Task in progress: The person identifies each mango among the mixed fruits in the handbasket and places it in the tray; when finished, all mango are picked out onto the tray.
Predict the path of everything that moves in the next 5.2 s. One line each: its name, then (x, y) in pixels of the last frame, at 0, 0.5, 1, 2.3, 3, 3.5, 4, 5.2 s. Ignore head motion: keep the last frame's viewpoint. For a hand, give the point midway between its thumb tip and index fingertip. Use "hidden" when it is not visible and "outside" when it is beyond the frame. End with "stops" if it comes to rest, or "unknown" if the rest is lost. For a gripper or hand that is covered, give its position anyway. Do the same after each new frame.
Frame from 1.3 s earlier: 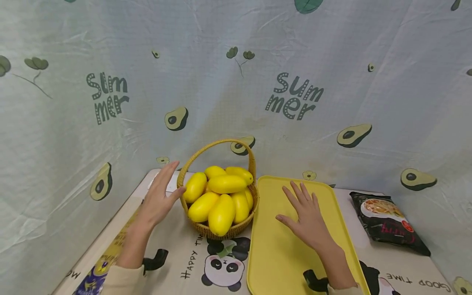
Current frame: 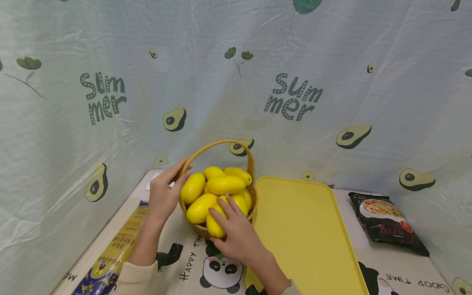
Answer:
yellow mango: (218, 219) (221, 213) (223, 210) (271, 204) (264, 189) stops
yellow mango: (201, 208) (201, 208) (201, 208) (201, 208) (201, 208) (201, 208) (201, 208) (192, 219)
right hand: (207, 224) (218, 221) (220, 217) (266, 207) (261, 193) (261, 193) (260, 186) (186, 222)

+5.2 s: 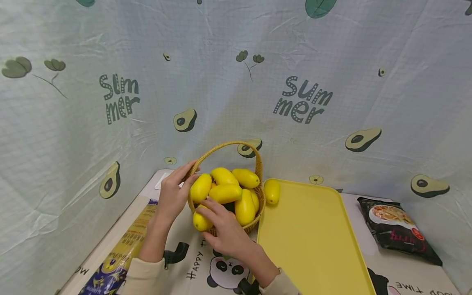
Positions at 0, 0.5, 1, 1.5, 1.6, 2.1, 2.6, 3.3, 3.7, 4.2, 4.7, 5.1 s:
yellow mango: (203, 218) (207, 218) (212, 209) (240, 188) (247, 186) (282, 179) (292, 194) stops
right hand: (195, 221) (199, 221) (209, 214) (236, 193) (244, 190) (279, 182) (289, 193) (286, 195) (283, 195) (281, 192) (253, 190) (225, 201)

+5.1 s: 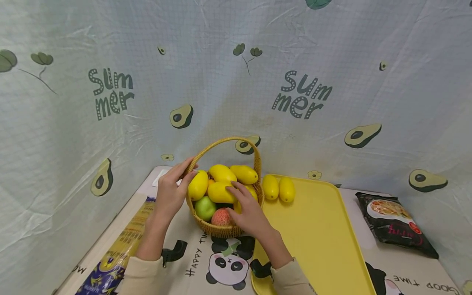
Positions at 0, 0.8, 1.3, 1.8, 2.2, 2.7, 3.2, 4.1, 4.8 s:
yellow mango: (222, 193) (224, 197) (236, 195) (261, 184) (298, 179) (308, 191) (304, 192) stops
right hand: (223, 199) (220, 199) (234, 198) (262, 186) (297, 180) (308, 190) (305, 192) (302, 186) (255, 189)

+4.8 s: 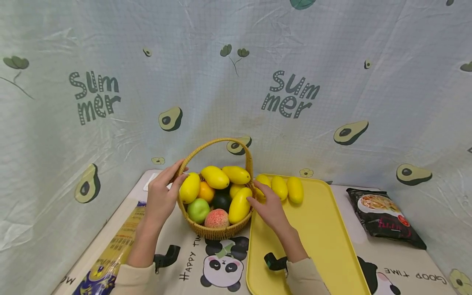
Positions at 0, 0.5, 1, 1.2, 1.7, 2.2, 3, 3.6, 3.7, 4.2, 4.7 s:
yellow mango: (240, 205) (237, 205) (225, 206) (229, 202) (257, 186) (303, 176) (317, 193) (309, 190) stops
right hand: (247, 190) (235, 196) (223, 205) (225, 202) (254, 186) (303, 176) (316, 194) (309, 191) (309, 190) (304, 187) (269, 183)

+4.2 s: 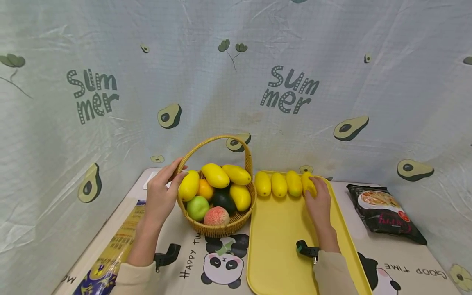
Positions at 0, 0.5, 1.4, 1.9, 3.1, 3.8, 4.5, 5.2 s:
yellow mango: (237, 175) (237, 175) (232, 172) (237, 176) (309, 173) (328, 189) stops
right hand: (304, 183) (268, 180) (229, 176) (236, 179) (307, 176) (329, 188) (329, 191) (323, 184)

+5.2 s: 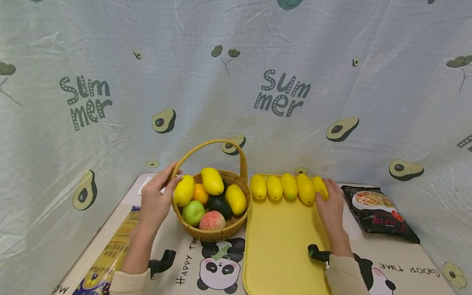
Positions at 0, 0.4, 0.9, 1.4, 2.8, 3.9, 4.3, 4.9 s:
yellow mango: (212, 181) (212, 181) (212, 181) (211, 181) (215, 186) (264, 206) (261, 213) (260, 213)
right hand: (317, 185) (281, 183) (239, 188) (209, 187) (213, 186) (260, 205) (257, 212) (257, 212)

